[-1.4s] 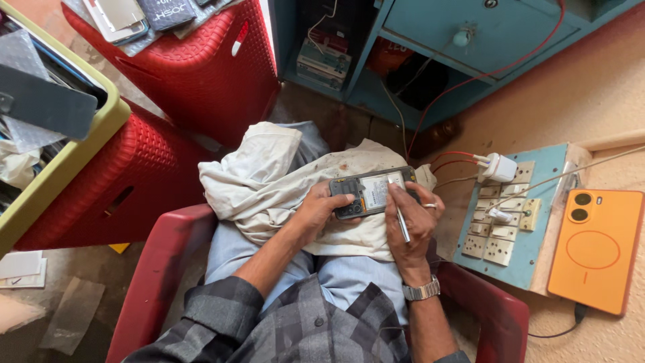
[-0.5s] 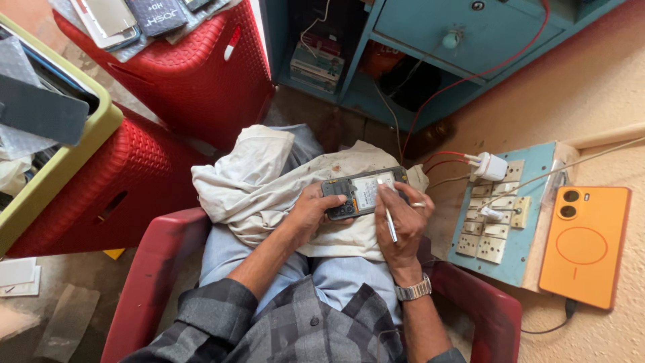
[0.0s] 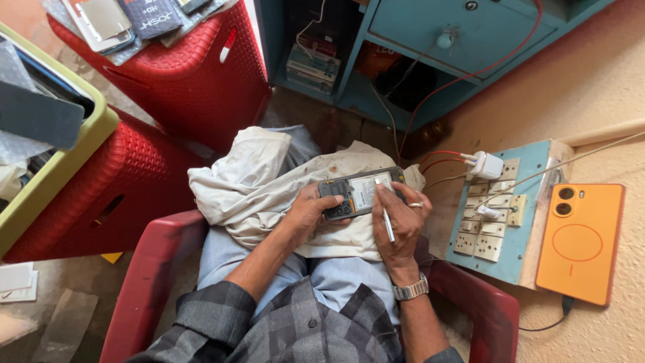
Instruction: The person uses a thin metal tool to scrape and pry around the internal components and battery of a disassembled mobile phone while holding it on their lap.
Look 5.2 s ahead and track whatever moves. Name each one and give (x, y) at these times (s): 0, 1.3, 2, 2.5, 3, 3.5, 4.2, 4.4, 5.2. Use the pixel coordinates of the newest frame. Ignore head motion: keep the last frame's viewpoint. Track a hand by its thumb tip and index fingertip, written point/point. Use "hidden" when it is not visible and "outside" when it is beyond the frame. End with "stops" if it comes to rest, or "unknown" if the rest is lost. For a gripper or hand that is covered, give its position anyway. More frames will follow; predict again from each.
thin metal pry tool: (386, 217) (372, 222) (397, 216) (409, 210) (404, 212) (393, 216) (419, 211) stops
right hand: (372, 196)/(375, 186) (358, 201)/(359, 187) (384, 196)/(387, 184) (398, 191)/(402, 180) (391, 192)/(392, 181) (384, 195)/(384, 183) (411, 193)/(415, 182) stops

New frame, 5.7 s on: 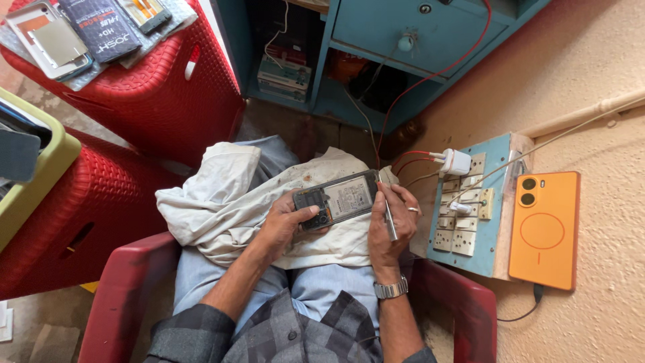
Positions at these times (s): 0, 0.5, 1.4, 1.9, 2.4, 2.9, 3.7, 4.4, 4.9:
thin metal pry tool: (388, 213) (380, 212) (378, 214) (375, 214) (379, 214) (379, 214) (384, 212) (334, 221) (328, 224)
right hand: (375, 196)/(378, 185) (366, 198)/(369, 185) (372, 199)/(374, 186) (366, 198)/(369, 187) (368, 198)/(370, 187) (371, 198)/(374, 187) (375, 196)/(377, 184) (324, 209)/(321, 196) (307, 214)/(305, 201)

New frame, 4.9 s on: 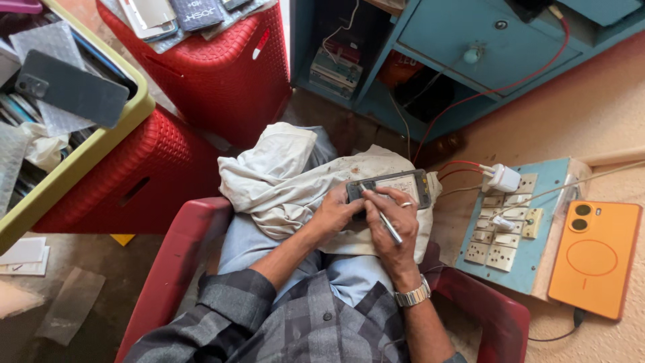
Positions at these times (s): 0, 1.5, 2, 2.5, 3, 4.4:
thin metal pry tool: (383, 217) (392, 215) (387, 217) (394, 216) (391, 216) (433, 209)
right hand: (364, 205)/(363, 191) (382, 202)/(384, 189) (380, 201)/(381, 189) (384, 200)/(385, 189) (382, 202)/(382, 189) (420, 192)/(422, 183)

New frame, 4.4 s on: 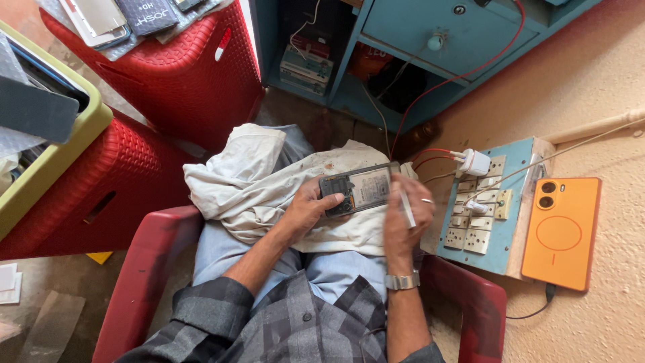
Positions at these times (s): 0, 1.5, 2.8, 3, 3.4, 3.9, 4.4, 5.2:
disassembled black smartphone: (361, 190) (353, 208) stops
thin metal pry tool: (405, 202) (381, 200) (376, 200) stops
left hand: (340, 195)/(345, 186) (350, 184)/(349, 175) stops
right hand: (391, 186)/(393, 176) (367, 185)/(366, 173) stops

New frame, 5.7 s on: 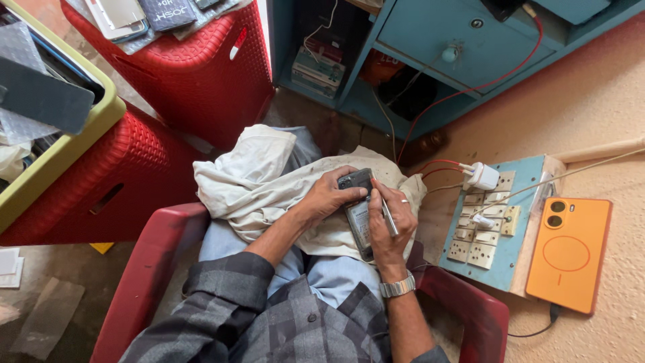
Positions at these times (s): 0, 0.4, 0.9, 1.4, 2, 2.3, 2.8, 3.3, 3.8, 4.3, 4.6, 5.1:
disassembled black smartphone: (363, 215) (363, 214) (366, 214) (367, 215) (372, 215) (369, 215) (355, 218) (347, 215) (342, 216) (341, 216) (349, 214) (356, 209)
thin metal pry tool: (385, 208) (385, 209) (389, 206) (375, 214) (377, 215) (402, 203) (408, 208) (403, 224) (395, 227) (387, 226) (391, 224) (354, 235)
left hand: (364, 193)/(364, 180) (364, 193)/(365, 179) (359, 205)/(361, 184) (355, 206)/(361, 188) (357, 204)/(360, 190) (365, 194)/(372, 185) (353, 213)/(360, 189) (345, 213)/(357, 188) (343, 212)/(357, 187) (343, 212)/(358, 187) (341, 216)/(349, 179) (338, 215)/(344, 182)
right hand: (375, 192)/(376, 180) (376, 193)/(377, 181) (379, 191)/(380, 180) (364, 200)/(363, 187) (364, 203)/(360, 190) (389, 193)/(388, 179) (396, 196)/(395, 183) (391, 207)/(392, 196) (382, 209)/(383, 196) (375, 212)/(374, 199) (380, 210)/(381, 198) (349, 219)/(346, 207)

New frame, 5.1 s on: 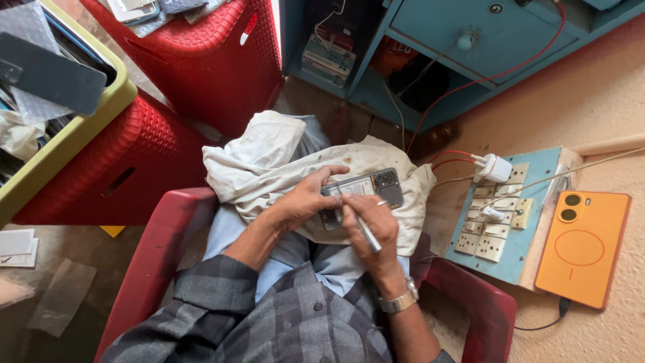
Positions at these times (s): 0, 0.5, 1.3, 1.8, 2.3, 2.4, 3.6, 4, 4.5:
disassembled black smartphone: (361, 198) (361, 198) (365, 193) (372, 191) stops
thin metal pry tool: (359, 222) (354, 220) (375, 212) (366, 217) stops
left hand: (342, 203)/(350, 171) (344, 204)/(348, 165) (338, 203)/(347, 189) (345, 198)/(355, 187) stops
right hand: (354, 206)/(351, 194) (342, 209)/(338, 196) (361, 202)/(360, 189) (352, 206)/(351, 192) stops

